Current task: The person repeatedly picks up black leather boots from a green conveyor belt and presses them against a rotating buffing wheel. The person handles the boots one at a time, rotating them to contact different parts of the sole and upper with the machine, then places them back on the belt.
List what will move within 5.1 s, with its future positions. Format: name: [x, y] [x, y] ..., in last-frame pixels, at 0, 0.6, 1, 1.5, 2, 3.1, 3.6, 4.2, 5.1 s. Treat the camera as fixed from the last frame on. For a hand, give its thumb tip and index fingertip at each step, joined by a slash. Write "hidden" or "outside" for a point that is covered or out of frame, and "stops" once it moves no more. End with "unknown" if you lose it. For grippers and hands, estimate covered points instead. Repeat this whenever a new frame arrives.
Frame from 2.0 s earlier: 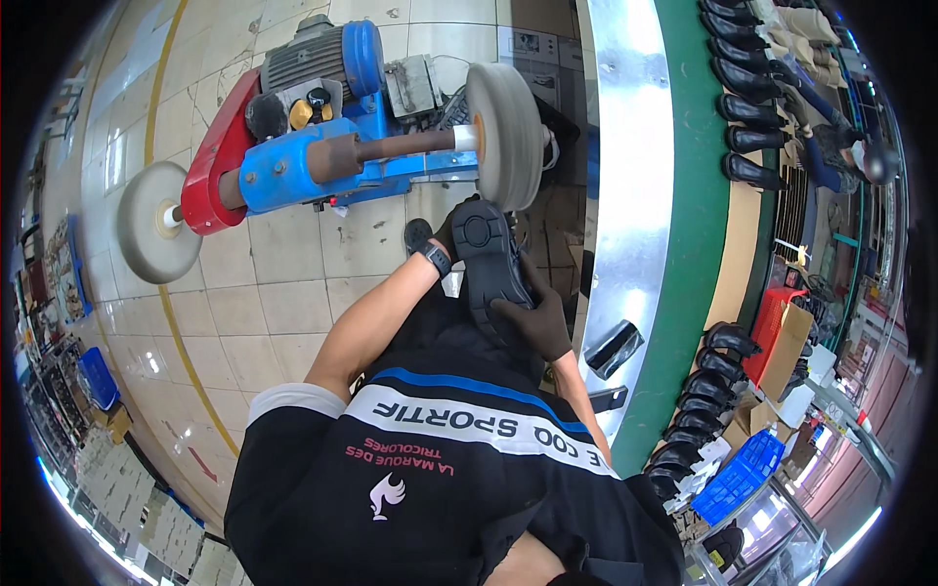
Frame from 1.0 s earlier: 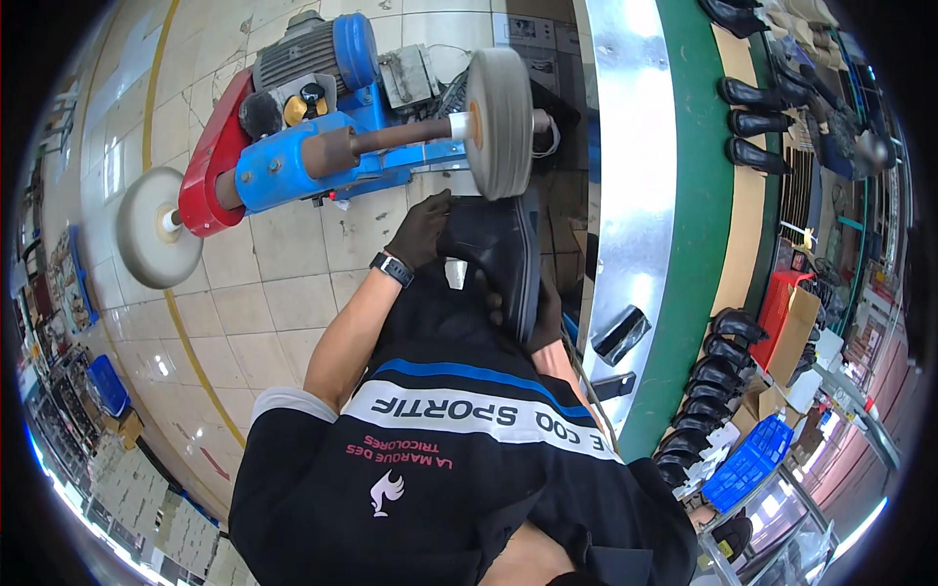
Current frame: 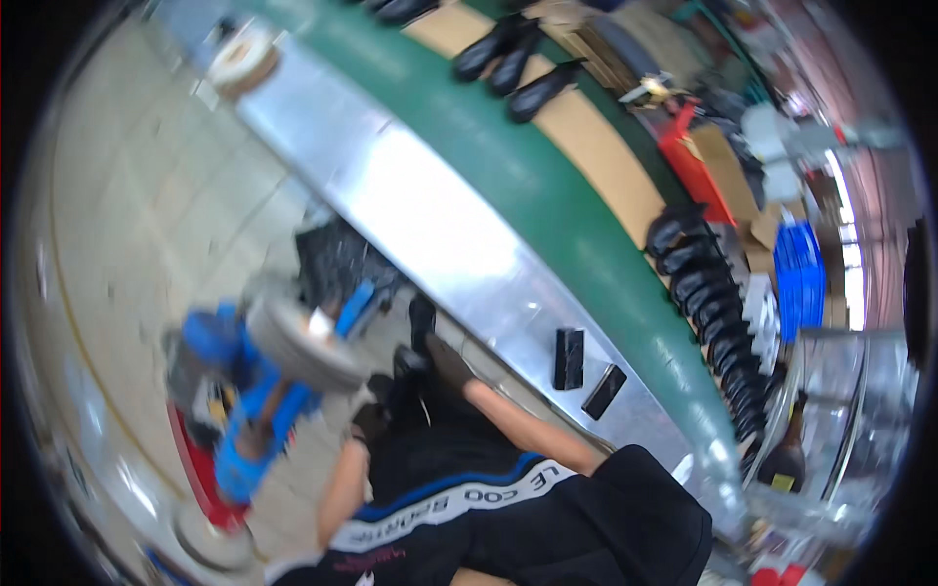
black leather ankle boot: [406, 384] [650, 192] [662, 211] stops
black leather ankle boot: [542, 91] [542, 91] [542, 91] [551, 96] [561, 237] [425, 406] [411, 379] [383, 434] [430, 392]
left hand: [388, 416]/[386, 411] [378, 256]/[400, 251] [393, 288]/[401, 281] [351, 337]/[356, 328] [464, 270]/[498, 259] [335, 370]/[362, 341] [326, 348]/[346, 332] [343, 373]/[379, 354] [351, 368]/[368, 350]
right hand: [421, 346]/[419, 339] [647, 218]/[641, 212] [612, 186]/[610, 183] [543, 87]/[557, 93] [566, 307]/[593, 202] [439, 431]/[438, 404] [416, 416]/[409, 396] [415, 455]/[377, 420] [461, 425]/[457, 399]

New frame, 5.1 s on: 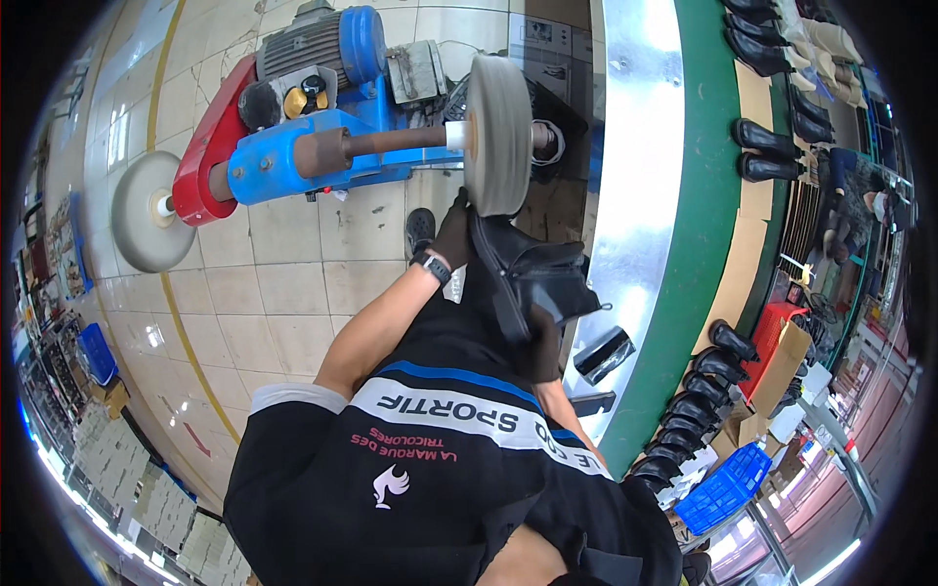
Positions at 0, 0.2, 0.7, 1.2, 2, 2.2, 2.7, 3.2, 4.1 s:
black leather ankle boot: [528, 275] [514, 247] [492, 250] [508, 275] [490, 239] [497, 261] [479, 275] [508, 282] [498, 268]
left hand: [469, 189]/[495, 192] [441, 175]/[466, 177] [490, 175]/[485, 173] [565, 263]/[574, 255] [473, 157]/[497, 170] [470, 170]/[499, 186] [447, 221]/[440, 200] [483, 232]/[480, 207] [463, 232]/[477, 213]
right hand: [518, 324]/[530, 301] [528, 262]/[505, 254] [517, 246]/[491, 246] [469, 260]/[475, 237] [504, 216]/[483, 207] [506, 249]/[485, 241] [491, 266]/[475, 257] [511, 318]/[524, 276] [537, 284]/[496, 276]

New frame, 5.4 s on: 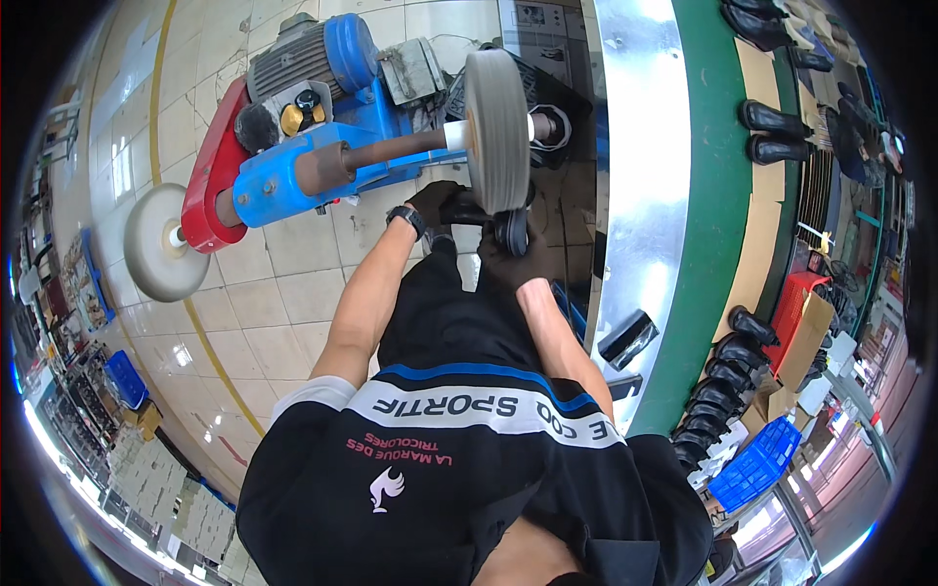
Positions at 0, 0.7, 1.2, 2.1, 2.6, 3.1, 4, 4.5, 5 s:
black leather ankle boot: [494, 220] [510, 237] [750, 272] [757, 312] stops
black leather ankle boot: [778, 149] [778, 149] [778, 149] [786, 151] [797, 201] [741, 311] [514, 315] [406, 259] [373, 291]
black polishing wax block: [627, 338] [627, 338] [627, 338] [627, 338] [627, 338] [627, 338] [627, 338] [626, 308] [504, 225]
left hand: [456, 203]/[463, 195] [462, 248]/[457, 240] [757, 177]/[753, 179] [621, 186]/[613, 177] [684, 181]/[677, 177] [667, 224]/[666, 247] [449, 221]/[477, 222] [377, 231]/[388, 221] [351, 243]/[359, 237]
right hand: [527, 210]/[504, 212] [531, 241]/[532, 230] [741, 311]/[736, 303] [758, 133]/[764, 157] [755, 185]/[773, 191] [727, 349]/[794, 299] [594, 356]/[597, 320] [609, 316]/[633, 314] [490, 248]/[519, 203]

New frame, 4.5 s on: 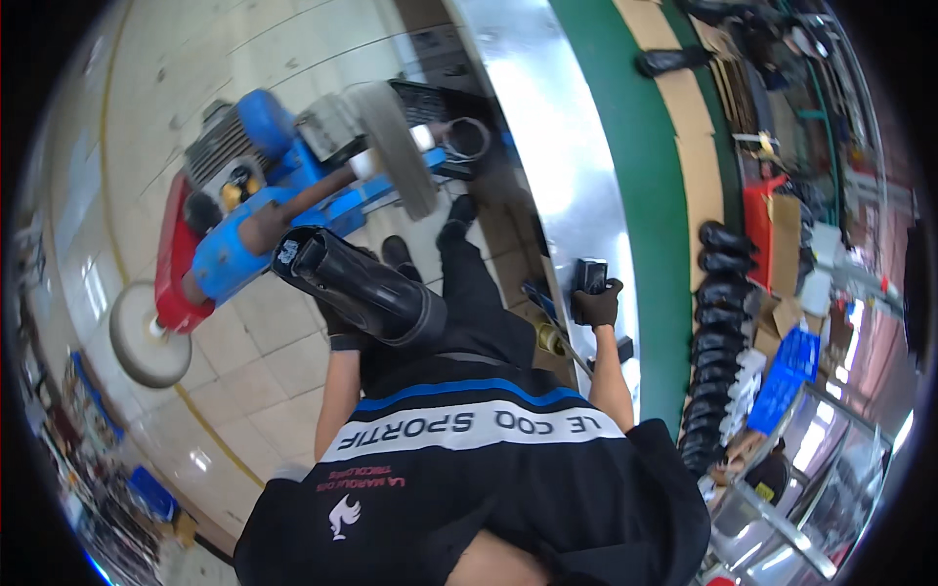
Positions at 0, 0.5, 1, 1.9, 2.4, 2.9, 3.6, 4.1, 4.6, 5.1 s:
black leather ankle boot: [359, 286] [337, 318] [330, 318] [341, 317] [404, 296] [514, 293] [475, 244] [478, 286] [436, 273] [482, 253]
black polishing wax block: [591, 278] [442, 233] [439, 229] [456, 225] [607, 261] [600, 258] stops
left hand: [330, 270]/[338, 259] [308, 285]/[313, 278] [323, 268]/[310, 272] [312, 273]/[321, 271] [371, 250]/[389, 251] [424, 233]/[452, 236] [398, 184]/[429, 179] [410, 208]/[438, 207] [407, 204]/[430, 204] [419, 204]/[444, 196]
right hand: [576, 292]/[600, 282] [436, 257]/[451, 209] [433, 256]/[450, 208] [447, 246]/[470, 205] [595, 265]/[614, 258] [542, 324]/[528, 301] [479, 261]/[473, 254] [496, 340]/[502, 306] [473, 288]/[435, 246] [490, 287]/[492, 256]

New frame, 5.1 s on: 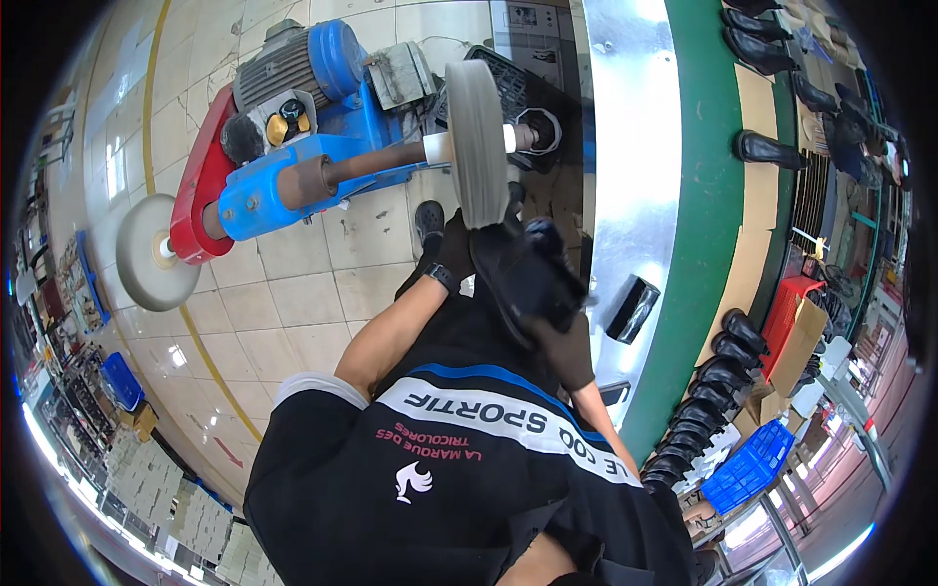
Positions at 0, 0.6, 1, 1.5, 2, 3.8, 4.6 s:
black leather ankle boot: [528, 278] [471, 250] [495, 267] [498, 278] [483, 261] [498, 265] [479, 278]
left hand: [475, 198]/[504, 198] [401, 215]/[407, 212] [517, 214]/[509, 220] [515, 365]/[525, 352] [453, 183]/[476, 188] [469, 221]/[478, 200] [443, 238]/[452, 218]
right hand: [526, 318]/[536, 284] [531, 228]/[514, 242] [486, 257]/[474, 246] [515, 262]/[491, 261] [489, 240]/[475, 234] [541, 279]/[498, 265] [533, 282]/[487, 275]

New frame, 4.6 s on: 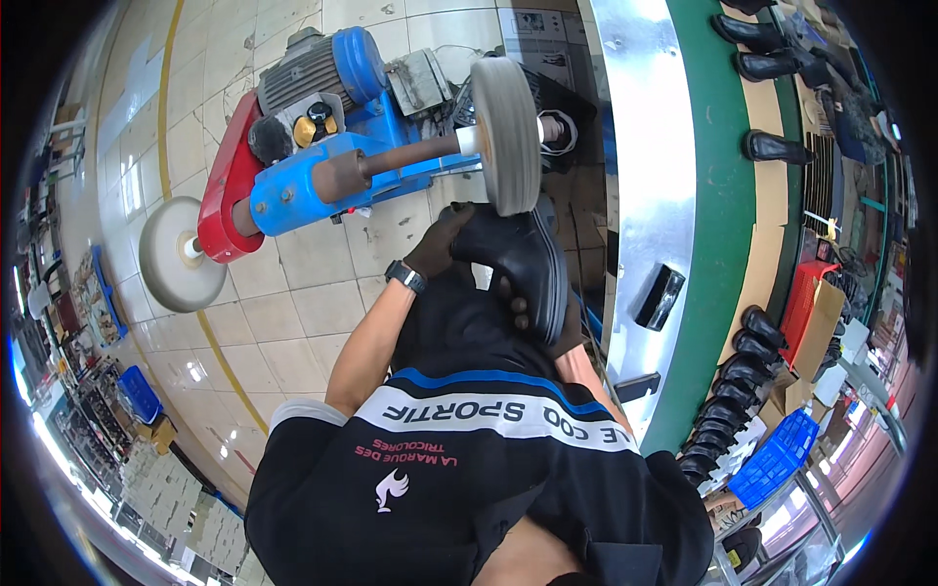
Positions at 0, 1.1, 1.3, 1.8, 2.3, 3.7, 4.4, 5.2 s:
black leather ankle boot: [516, 264] [547, 242] [693, 267] [782, 308] [767, 306] stops
black leather ankle boot: [775, 148] [775, 148] [775, 148] [775, 148] [775, 148] [558, 301] [548, 255] [512, 281]
left hand: [476, 231]/[483, 212] [489, 259]/[488, 246] [596, 200]/[605, 214] [610, 160]/[587, 163] [544, 239]/[558, 213] [537, 269]/[547, 243] [501, 163]/[518, 155] [481, 195]/[504, 200]
right hand: [567, 269]/[521, 264] [571, 226]/[590, 217] [692, 278]/[697, 269] [761, 301]/[757, 295] [758, 154]/[760, 179] [602, 386]/[606, 326] [556, 268]/[535, 256] [543, 313]/[533, 252]

